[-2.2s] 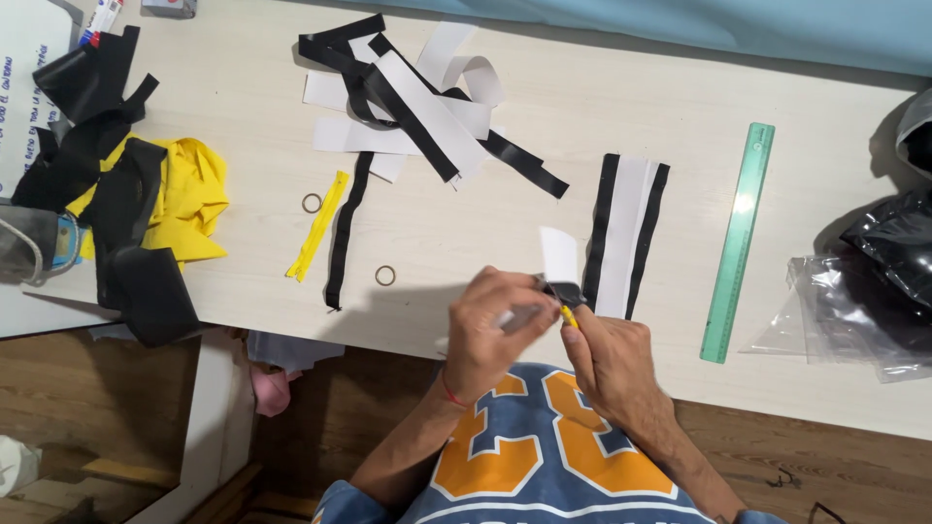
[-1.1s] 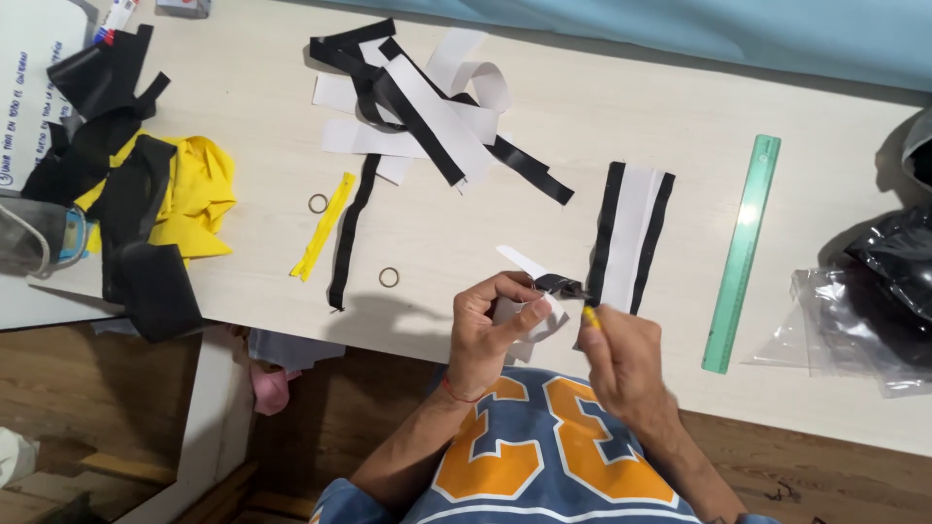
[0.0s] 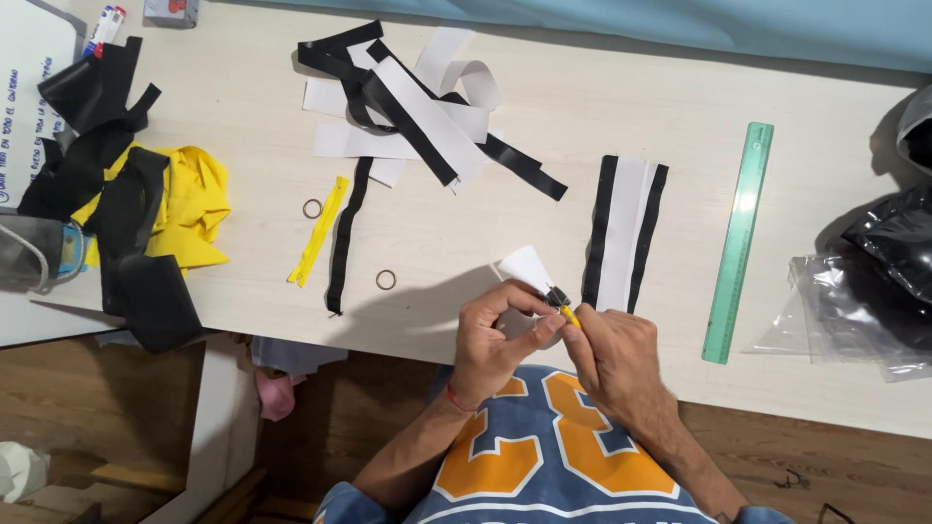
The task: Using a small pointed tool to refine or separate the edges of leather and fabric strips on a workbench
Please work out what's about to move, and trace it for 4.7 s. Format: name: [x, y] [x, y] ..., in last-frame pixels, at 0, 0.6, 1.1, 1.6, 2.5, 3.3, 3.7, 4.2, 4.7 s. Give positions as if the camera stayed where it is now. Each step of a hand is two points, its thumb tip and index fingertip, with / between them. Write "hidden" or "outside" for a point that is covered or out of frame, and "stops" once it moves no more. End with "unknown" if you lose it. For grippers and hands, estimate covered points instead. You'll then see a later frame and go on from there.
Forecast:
yellow-handled seam ripper: [569, 316] [660, 247] [573, 332] [572, 330] [573, 326] [647, 255] [644, 244] [555, 323] [560, 327]
white strip with one black leather edge: [536, 279] [577, 260] [529, 275] [531, 271] [537, 277] [565, 271] [551, 258] [508, 270] [516, 274]
narrow white fabric strip: [517, 323] [557, 324] [529, 324] [529, 327] [523, 325] [523, 321] [525, 318] [515, 322] [514, 322]
left hand: [566, 323]/[555, 313] [569, 314]/[564, 309] [538, 305]/[533, 302] [537, 309]/[533, 306] [549, 316]/[543, 309] [559, 317]/[557, 313] [536, 308]/[534, 305] [519, 302]/[517, 297] [521, 306]/[518, 305]
right hand: [572, 324]/[576, 349] [599, 267]/[639, 278] [571, 338]/[591, 367] [570, 338]/[593, 366] [571, 332]/[597, 360] [585, 281]/[628, 284] [579, 261]/[620, 273] [557, 329]/[564, 357] [559, 332]/[575, 356]

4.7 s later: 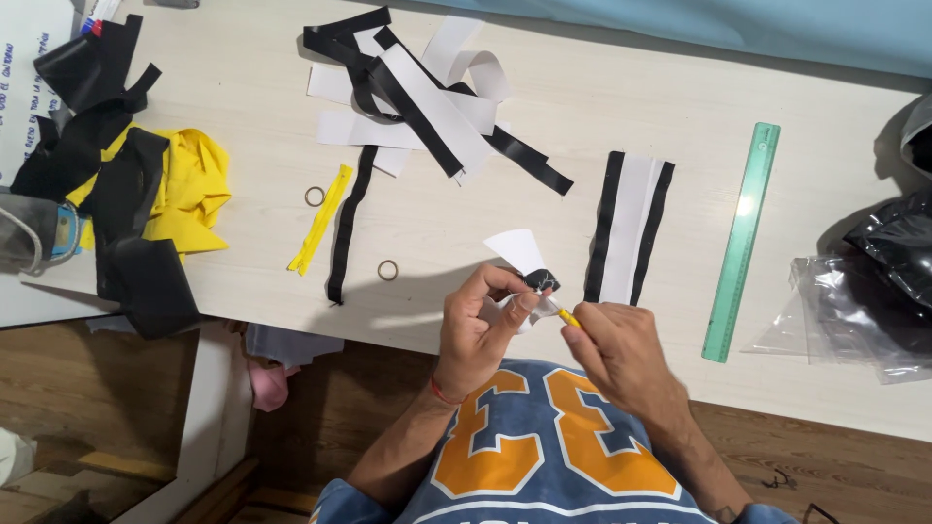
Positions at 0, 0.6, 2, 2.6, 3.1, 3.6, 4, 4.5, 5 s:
yellow-handled seam ripper: [568, 317] [563, 312] [556, 318] [557, 336] [556, 333] [553, 325] [650, 255] [599, 222] [596, 246]
white strip with one black leather edge: [527, 262] [526, 262] [508, 284] [500, 274] [518, 284] [520, 278] [547, 262] [543, 261] [551, 271]
narrow white fabric strip: [524, 310] [506, 299] [378, 296] [483, 330] [496, 333] [491, 288] [495, 310] [450, 287] [461, 263]
left hand: [531, 294]/[527, 293] [539, 288]/[542, 291] [504, 313]/[511, 309] [506, 314]/[504, 308] [518, 318]/[518, 313] [526, 322]/[527, 315] [508, 301]/[510, 302] [435, 222]/[415, 209] [461, 251]/[440, 216]
right hand: [568, 322]/[582, 346] [570, 317]/[564, 356] [568, 322]/[580, 357] [557, 347]/[565, 371] [555, 346]/[573, 366] [565, 335]/[560, 367] [642, 270]/[620, 280] [565, 253]/[586, 237] [552, 277]/[586, 263]

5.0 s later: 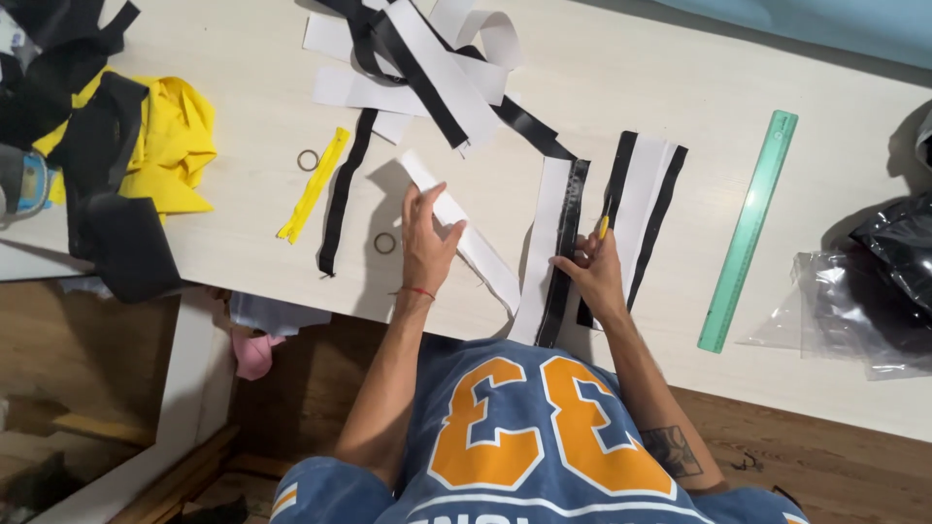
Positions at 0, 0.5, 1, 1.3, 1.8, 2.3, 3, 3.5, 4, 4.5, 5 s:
yellow-handled seam ripper: [603, 227] [621, 243] [585, 255] [575, 255] [537, 264] [533, 304] [547, 359] [686, 270] [680, 253] stops
white strip with one black leather edge: [555, 250] [592, 182] [559, 241] [549, 252] [557, 240] [560, 239] [565, 248] [565, 239] [553, 240] [560, 229] [607, 232]
narrow white fabric strip: [466, 237] [457, 190] [428, 239] [473, 267] [495, 252] [448, 200] [439, 206] stops
left hand: [465, 225]/[445, 187] [440, 188]/[396, 138] [398, 230]/[384, 190] [454, 222]/[460, 207] [471, 230]/[480, 185] [454, 195]/[467, 165] [573, 238]/[593, 184] [553, 301]/[557, 272] [533, 327]/[511, 273] [502, 298]/[493, 271] [543, 332]/[528, 353]
right hand: [555, 257]/[591, 245] [598, 232]/[595, 237] [553, 273]/[573, 268] [539, 285]/[563, 265] [493, 313]/[527, 284] [517, 342]/[527, 321] [546, 371]/[531, 345] [674, 284]/[693, 293] [555, 182]/[583, 158] [604, 144]/[637, 172] [695, 45]/[718, 115]

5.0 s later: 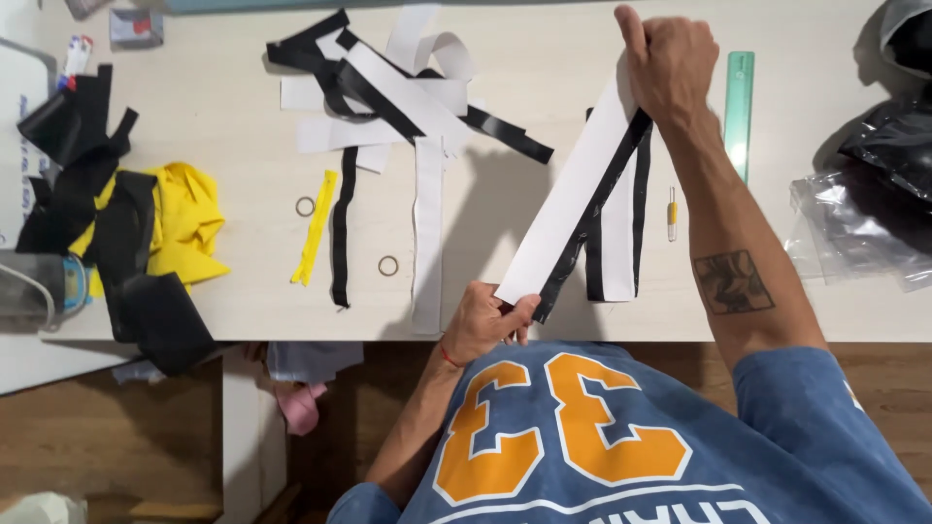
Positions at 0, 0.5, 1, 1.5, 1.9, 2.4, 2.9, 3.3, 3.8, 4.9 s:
white strip with one black leather edge: [581, 196] [585, 156] [527, 196] [527, 188] stops
left hand: [539, 301]/[531, 325] [549, 288]/[536, 340] [498, 289]/[496, 323] [522, 261]/[524, 208] [510, 292]/[535, 204] [513, 291]/[535, 205] [514, 291]/[535, 206] [515, 291]/[536, 205] [516, 292]/[538, 204] [528, 292]/[543, 201]
right hand: [618, 6]/[659, 63] outside [547, 48]/[568, 97] [538, 227]/[532, 213] [533, 236]/[535, 234] [528, 244]/[528, 242] [526, 237]/[529, 237] [524, 252]/[526, 250] [529, 268]/[528, 261] [532, 241]/[541, 228]

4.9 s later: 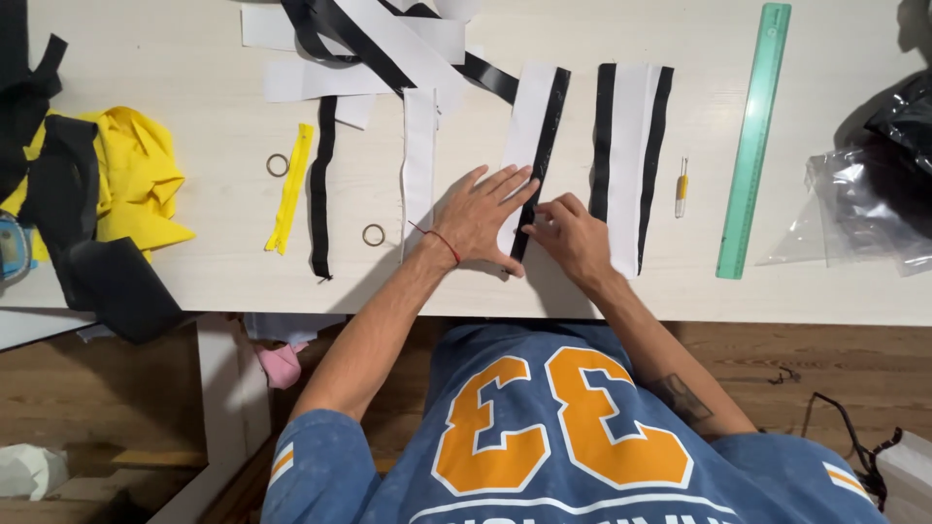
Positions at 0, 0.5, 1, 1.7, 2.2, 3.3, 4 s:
left hand: [521, 282]/[541, 183] [516, 268]/[536, 168] [515, 270]/[533, 166] [513, 267]/[529, 164] [511, 265]/[528, 162] [513, 265]/[530, 164] [534, 206]/[546, 118]
right hand: [526, 226]/[536, 213] [548, 212]/[548, 206] [527, 197]/[534, 182] [541, 168]/[544, 164] [534, 166]/[537, 164] [558, 152]/[558, 147] [544, 151]/[547, 144]

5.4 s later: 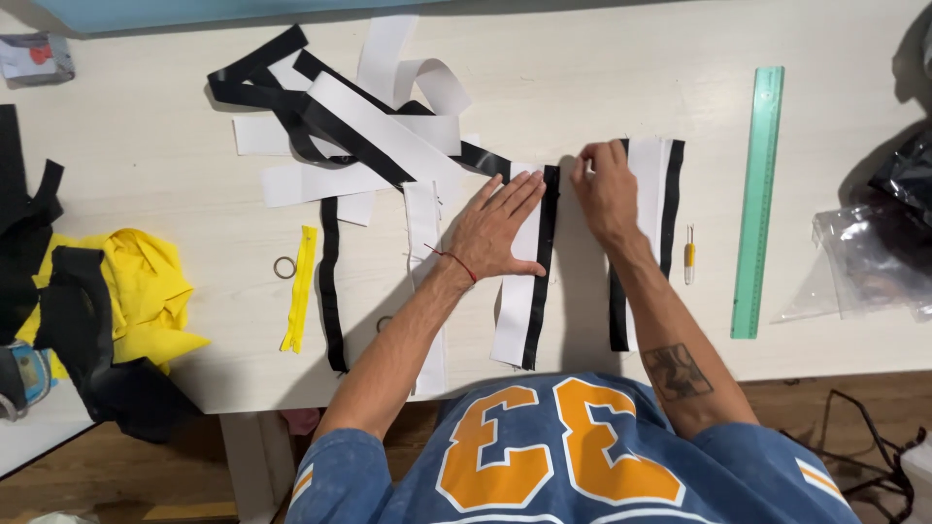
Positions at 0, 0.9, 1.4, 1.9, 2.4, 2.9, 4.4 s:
white strip with one black leather edge: [526, 268] [526, 268] [526, 268] [526, 268] [526, 268] [512, 304] [664, 281]
left hand: [548, 282]/[545, 186] [548, 282]/[544, 190] [546, 283]/[546, 186] [545, 280]/[548, 186] [544, 256]/[525, 203] [510, 264]/[491, 205] [603, 399]/[595, 349]
right hand: [577, 159]/[581, 155] [554, 175]/[556, 172] [555, 199]/[555, 191] [554, 248]/[561, 242] [558, 303]/[553, 271] [541, 410]/[531, 389] [756, 406]/[752, 402]

